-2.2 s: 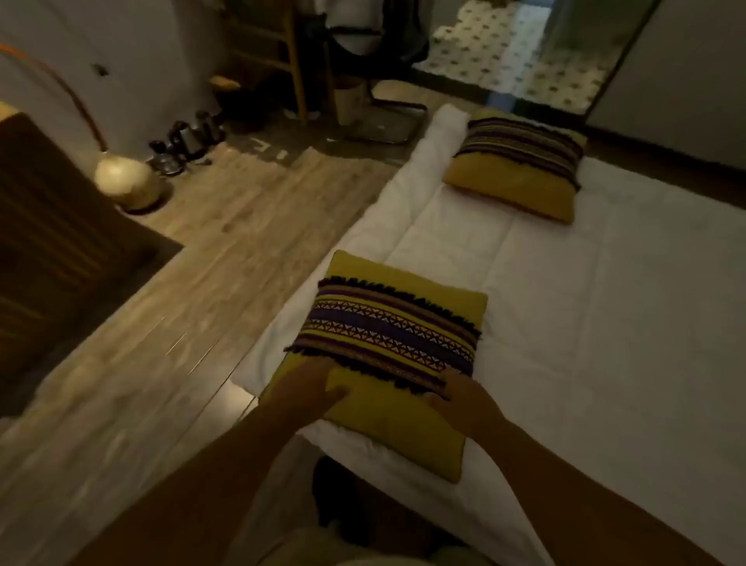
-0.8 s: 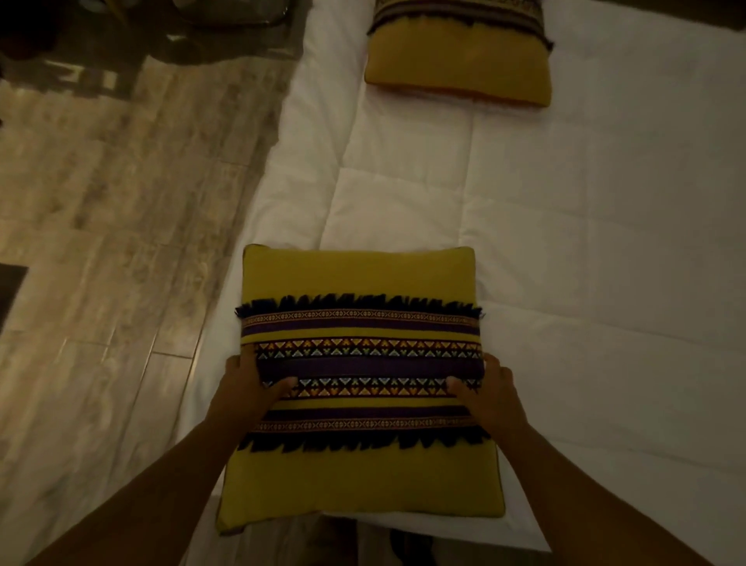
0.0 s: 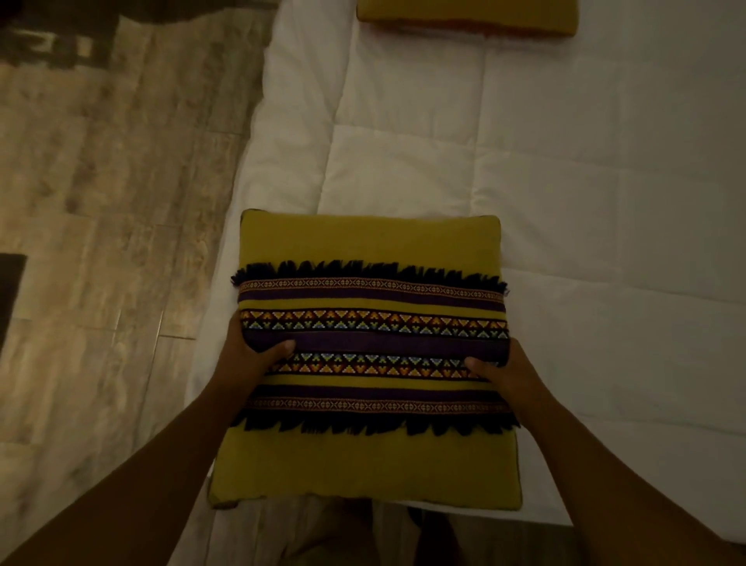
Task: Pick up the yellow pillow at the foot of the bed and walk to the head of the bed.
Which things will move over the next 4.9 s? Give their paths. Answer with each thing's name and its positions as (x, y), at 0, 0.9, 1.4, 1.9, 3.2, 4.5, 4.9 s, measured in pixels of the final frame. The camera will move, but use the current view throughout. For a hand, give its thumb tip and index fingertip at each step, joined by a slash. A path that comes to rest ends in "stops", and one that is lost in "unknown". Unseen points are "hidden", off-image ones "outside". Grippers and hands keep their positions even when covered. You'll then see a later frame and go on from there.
olive-yellow pillow with patterned stripe: (373, 344) (402, 323) (399, 324) (404, 324) (413, 348) outside hidden
left hand: (298, 345)/(262, 308) (367, 259)/(354, 211) (341, 287)/(317, 251) (319, 351)/(266, 348) (329, 319)/(302, 307) (646, 93)/outside unknown
right hand: (463, 361)/(473, 335) (442, 397)/(481, 397) (518, 360)/(570, 363) (474, 260)/(503, 249) (509, 344)/(532, 347) outside unknown

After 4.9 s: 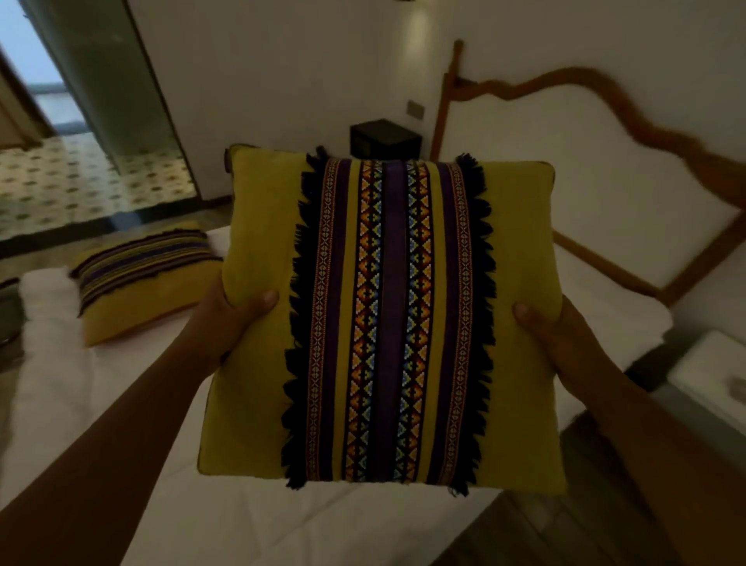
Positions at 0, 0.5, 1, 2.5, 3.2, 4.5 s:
olive-yellow pillow with patterned stripe: (390, 319) (659, 301) (688, 242) (705, 202) (638, 209) (636, 224)
left hand: (274, 294)/(256, 260) (535, 250)/(511, 219) (600, 204)/(578, 189) (634, 196)/(617, 191) (579, 213)/(579, 204) (581, 234)/(571, 228)
right hand: (518, 305)/(520, 285) outside outside (744, 245)/(741, 247) (669, 253)/(675, 256) (670, 271)/(680, 280)

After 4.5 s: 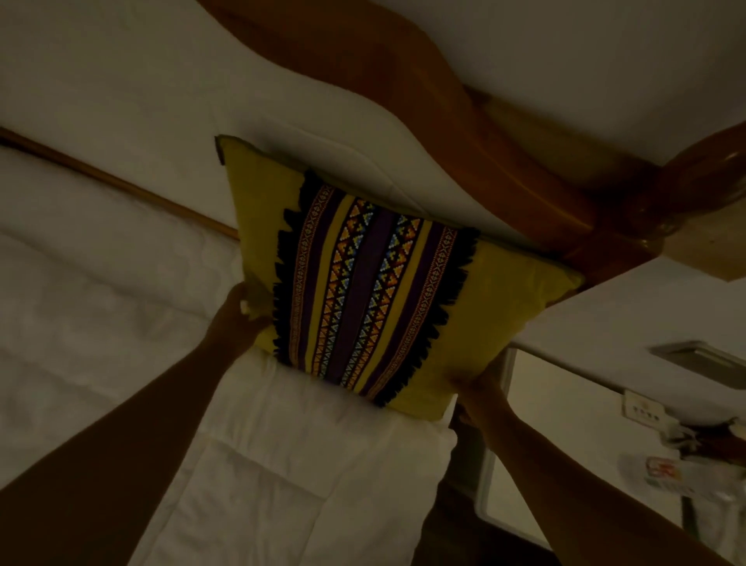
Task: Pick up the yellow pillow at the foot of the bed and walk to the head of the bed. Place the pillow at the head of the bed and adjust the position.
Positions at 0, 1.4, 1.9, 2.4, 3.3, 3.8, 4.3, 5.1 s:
olive-yellow pillow with patterned stripe: (359, 298) (322, 333) stops
left hand: (271, 318)/(253, 290) outside unknown
right hand: (445, 373)/(463, 362) outside unknown

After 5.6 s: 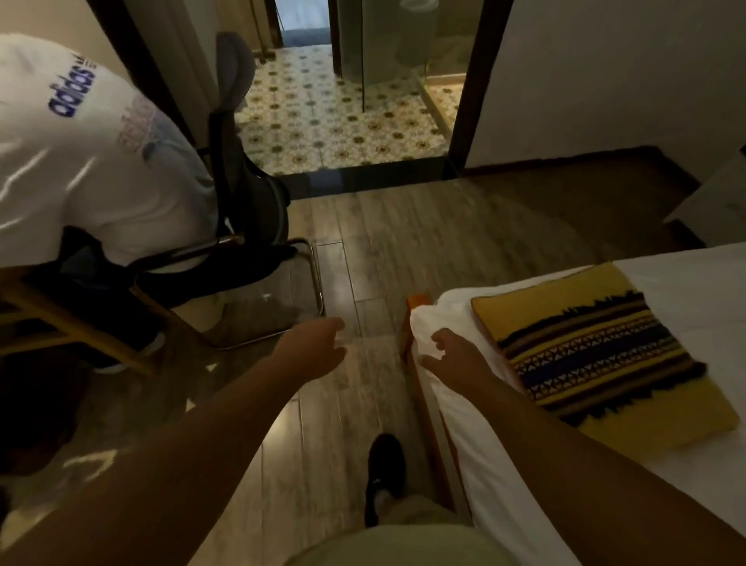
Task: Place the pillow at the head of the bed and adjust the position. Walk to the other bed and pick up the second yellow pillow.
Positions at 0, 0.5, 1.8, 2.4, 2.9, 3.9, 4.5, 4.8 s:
left hand: (344, 348)/(343, 332) (363, 225)/(366, 210) (515, 126)/(525, 128) (640, 195)/(663, 206) (684, 246)/(700, 265) (663, 328)/(677, 349) (661, 340)/(656, 364) (680, 331)/(675, 358)
right hand: (421, 357)/(432, 342) (421, 245)/(431, 243) (538, 161)/(543, 176) (619, 234)/(630, 259) (612, 274)/(605, 298) (560, 362)/(541, 379) (554, 374)/(523, 393) (574, 377)/(559, 395)

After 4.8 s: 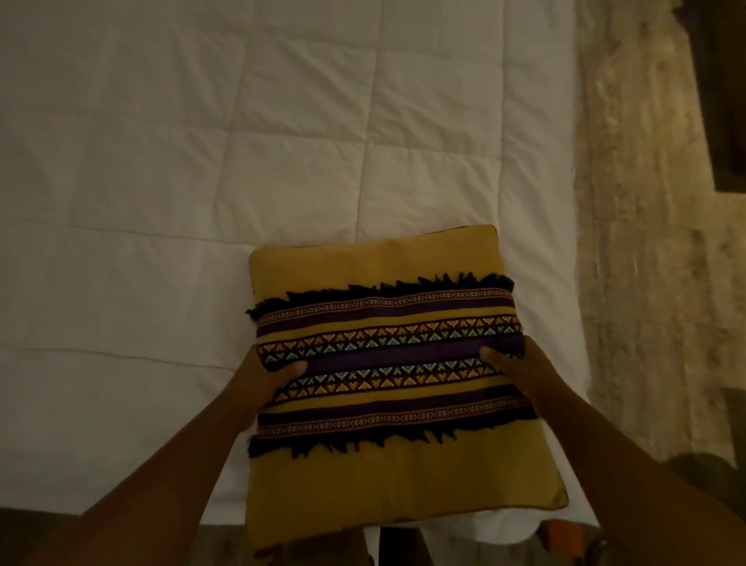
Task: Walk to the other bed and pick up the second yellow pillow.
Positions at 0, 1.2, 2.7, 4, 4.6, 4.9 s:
mustard-yellow pillow with patterned stripe: (392, 359) (390, 330) (388, 334) (378, 371) (378, 357) (345, 365)
left hand: (311, 363)/(296, 335) (348, 402)/(314, 414) (329, 286)/(298, 263) (304, 361)/(290, 330) (274, 357)/(264, 321) (167, 416)/(163, 347)
right hand: (478, 350)/(484, 337) (420, 259)/(437, 236) (469, 358)/(496, 363) (466, 367)/(484, 343) (490, 338)/(497, 298) (516, 321)/(516, 244)

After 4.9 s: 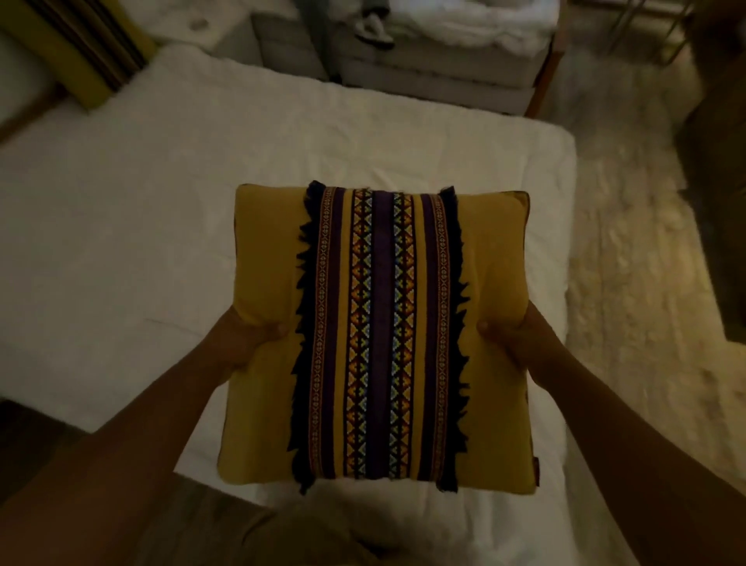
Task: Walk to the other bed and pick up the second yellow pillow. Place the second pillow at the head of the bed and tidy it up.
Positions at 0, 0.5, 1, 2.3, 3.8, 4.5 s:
mustard-yellow pillow with patterned stripe: (380, 334) (95, 425) outside outside outside outside
left hand: (295, 323)/(288, 303) outside outside outside outside outside
right hand: (478, 326)/(489, 294) (209, 345)/(220, 297) outside outside outside outside

